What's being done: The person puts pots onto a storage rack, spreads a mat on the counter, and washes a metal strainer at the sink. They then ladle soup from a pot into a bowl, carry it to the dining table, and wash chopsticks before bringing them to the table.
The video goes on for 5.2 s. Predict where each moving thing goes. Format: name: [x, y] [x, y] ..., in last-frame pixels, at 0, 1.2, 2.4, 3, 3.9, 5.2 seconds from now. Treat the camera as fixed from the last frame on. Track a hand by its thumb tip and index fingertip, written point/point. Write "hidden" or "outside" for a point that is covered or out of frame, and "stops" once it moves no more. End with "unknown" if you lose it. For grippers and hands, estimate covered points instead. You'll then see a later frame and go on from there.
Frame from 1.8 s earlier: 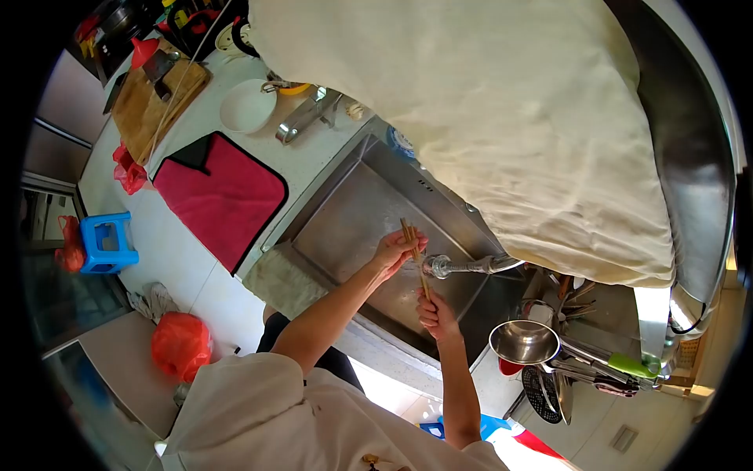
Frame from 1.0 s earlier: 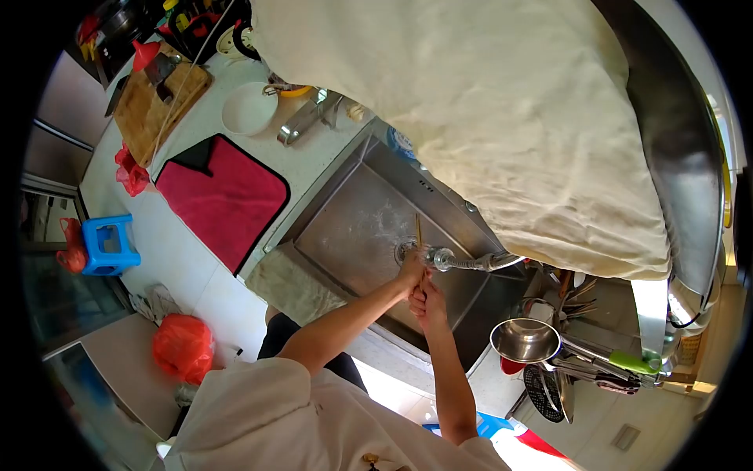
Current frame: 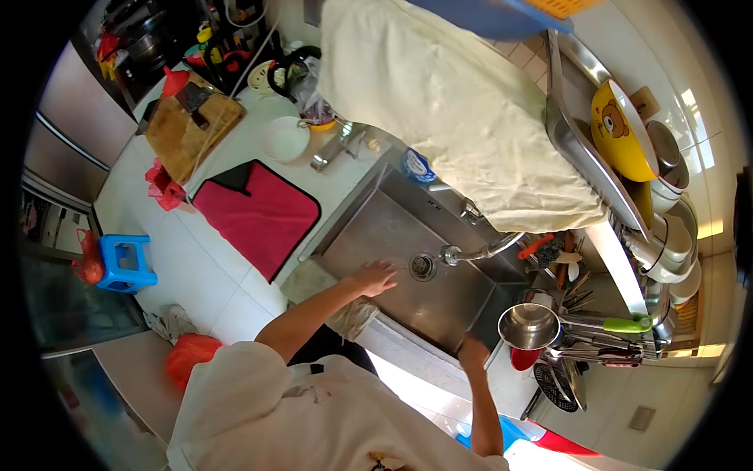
pair of wooden chopsticks: hidden [411, 317] [332, 246] [391, 265] [322, 238] [178, 186]
red mat with black trim: [259, 217] [258, 215] [251, 203] stops
left hand: [392, 285]/[394, 271] [234, 186]/[240, 190] [229, 198]/[223, 175] [286, 220]/[326, 190] [324, 248]/[335, 243] [156, 145]/[164, 143]
right hand: [465, 344]/[464, 340] [403, 332]/[398, 335] [325, 283]/[317, 287] [369, 300]/[360, 304] [404, 299]/[398, 290] [205, 231]/[208, 228]

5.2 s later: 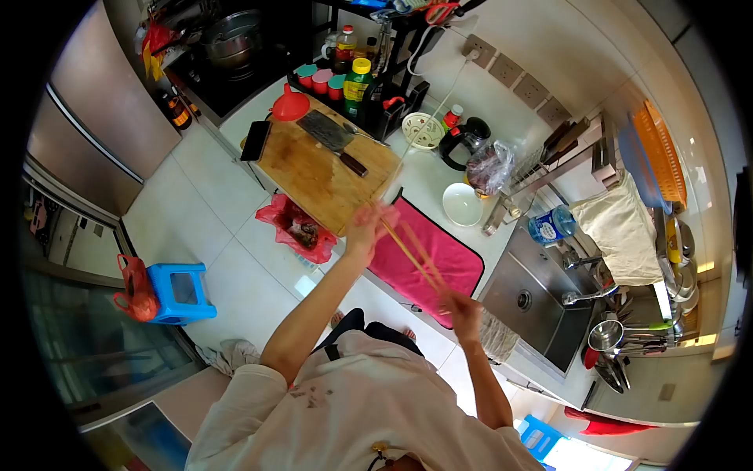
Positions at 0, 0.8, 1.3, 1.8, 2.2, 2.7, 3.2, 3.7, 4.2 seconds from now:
pair of wooden chopsticks: [414, 256] [450, 258] [467, 259] [478, 253] [470, 263] [475, 269] [470, 262] [546, 294] [497, 231]
single wooden chopstick: hidden [430, 195] [449, 182] [422, 161] [426, 146] [419, 136] [431, 149] [425, 125] [416, 107]
empty white bowl: [462, 205] [462, 205] [461, 204] [426, 167] [421, 127] stops
left hand: [378, 205]/[384, 203] [415, 216]/[419, 214] [446, 209]/[436, 218] [411, 178]/[409, 185] [413, 141]/[415, 149] [415, 134]/[417, 142] [418, 157]/[416, 161] [423, 128]/[417, 121] [370, 285]/[380, 275]
right hand: [448, 298]/[445, 294] [478, 332]/[471, 337] [463, 283]/[465, 288] [472, 273]/[473, 284] [463, 285]/[464, 294] [467, 289]/[467, 298] [463, 284]/[462, 293] [521, 304]/[514, 305] [470, 241]/[460, 242]

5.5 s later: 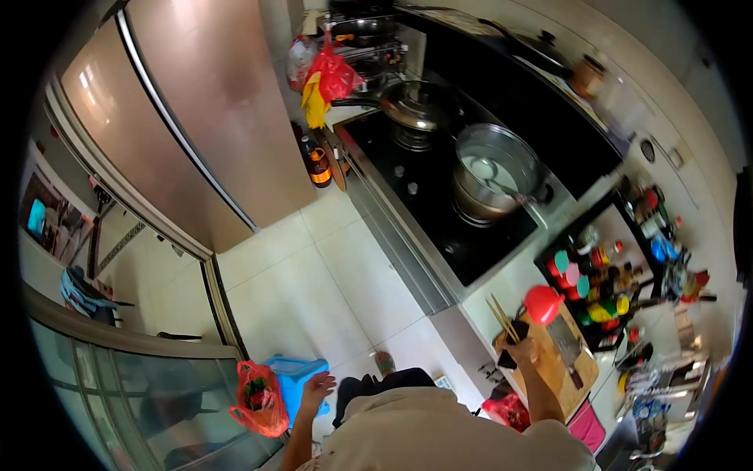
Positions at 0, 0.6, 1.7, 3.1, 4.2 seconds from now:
pair of wooden chopsticks: [504, 321] [462, 302] [158, 248] [88, 348] [90, 348]
smartphone with white back: [513, 345] hidden [163, 236] [104, 385] [101, 387]
left hand: [330, 381]/[328, 374] [266, 310]/[266, 309] [165, 307]/[179, 313] [102, 375]/[106, 386] [104, 377]/[105, 386]
right hand: [499, 345]/[523, 343] [461, 323]/[472, 324] [161, 240]/[164, 233] [87, 341]/[90, 342] [107, 285]/[109, 284]

